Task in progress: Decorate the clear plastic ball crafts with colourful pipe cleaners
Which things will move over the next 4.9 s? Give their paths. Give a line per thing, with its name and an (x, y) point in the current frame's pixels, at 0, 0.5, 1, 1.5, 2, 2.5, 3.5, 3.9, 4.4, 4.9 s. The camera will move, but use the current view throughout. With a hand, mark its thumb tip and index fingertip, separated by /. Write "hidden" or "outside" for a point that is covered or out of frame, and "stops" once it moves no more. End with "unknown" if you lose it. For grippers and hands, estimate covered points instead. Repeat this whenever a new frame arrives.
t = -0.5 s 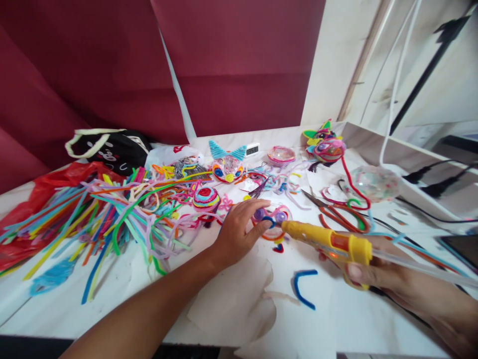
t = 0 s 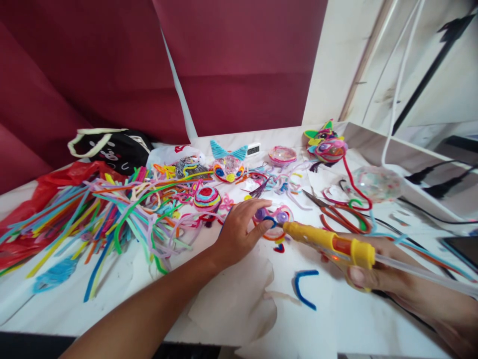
yellow hot glue gun: hidden hidden (335, 278) (354, 283) (346, 273) stops

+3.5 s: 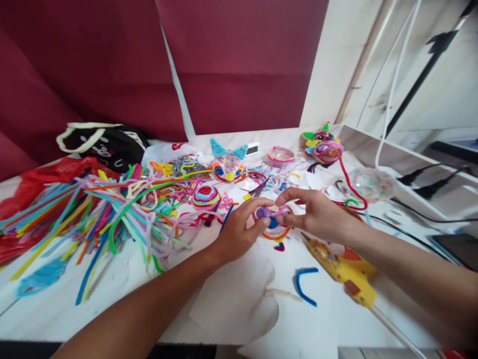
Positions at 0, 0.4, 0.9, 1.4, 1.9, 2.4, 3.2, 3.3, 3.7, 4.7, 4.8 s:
left hand: (271, 219)/(275, 206) (270, 220)/(278, 209) (270, 220)/(280, 211) (270, 221)/(275, 211) (272, 222)/(276, 219) (273, 222)/(277, 220) (272, 224)/(277, 221) stops

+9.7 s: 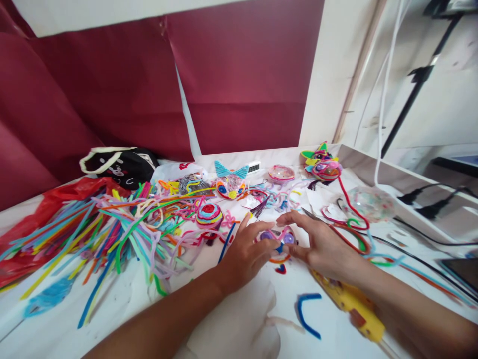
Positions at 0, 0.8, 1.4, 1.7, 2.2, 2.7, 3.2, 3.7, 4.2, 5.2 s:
left hand: (272, 251)/(277, 247) (272, 251)/(278, 246) (273, 251)/(277, 247) (272, 251)/(277, 246) (273, 251)/(277, 244) (272, 251)/(276, 243) (273, 252)/(276, 240) (276, 256)/(277, 232) (276, 257)/(275, 231) (262, 238)/(264, 219)
right hand: (289, 245)/(279, 227) (288, 244)/(279, 227) (289, 245)/(280, 227) (289, 245)/(280, 226) (289, 245)/(279, 226) (289, 245)/(280, 226) (285, 245)/(279, 225) (286, 251)/(278, 223) (285, 258)/(275, 224) (283, 252)/(275, 225)

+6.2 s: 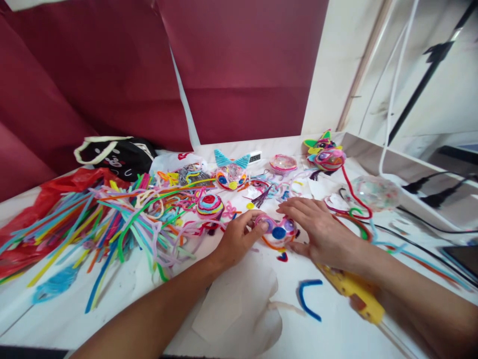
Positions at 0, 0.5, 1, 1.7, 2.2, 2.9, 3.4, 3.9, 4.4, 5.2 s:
left hand: (269, 224)/(267, 217) (269, 224)/(268, 219) (266, 219)/(266, 225) (263, 217)/(261, 229) stops
right hand: (286, 239)/(278, 214) (286, 238)/(278, 215) (285, 240)/(277, 215) (287, 239)/(273, 213) (303, 205)/(281, 193) (295, 202)/(281, 203) (274, 199)/(269, 194) (291, 200)/(278, 196) (289, 192)/(290, 186) (289, 193)/(289, 188)

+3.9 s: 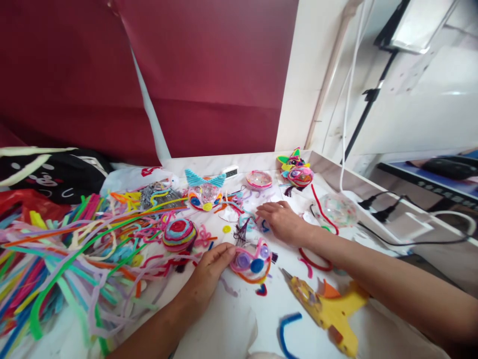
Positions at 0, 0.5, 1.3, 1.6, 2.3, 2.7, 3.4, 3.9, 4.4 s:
ball craft with light blue ears: (205, 194) (205, 194) (205, 194) (205, 194) (205, 194) (205, 194) (215, 196) stops
right hand: (269, 221)/(256, 217) (267, 211)/(267, 204) (267, 212)/(267, 206) (264, 211)/(262, 203) (247, 214)/(240, 214) (260, 213)/(254, 218) (254, 199)/(257, 200) (260, 210)/(263, 211) unknown

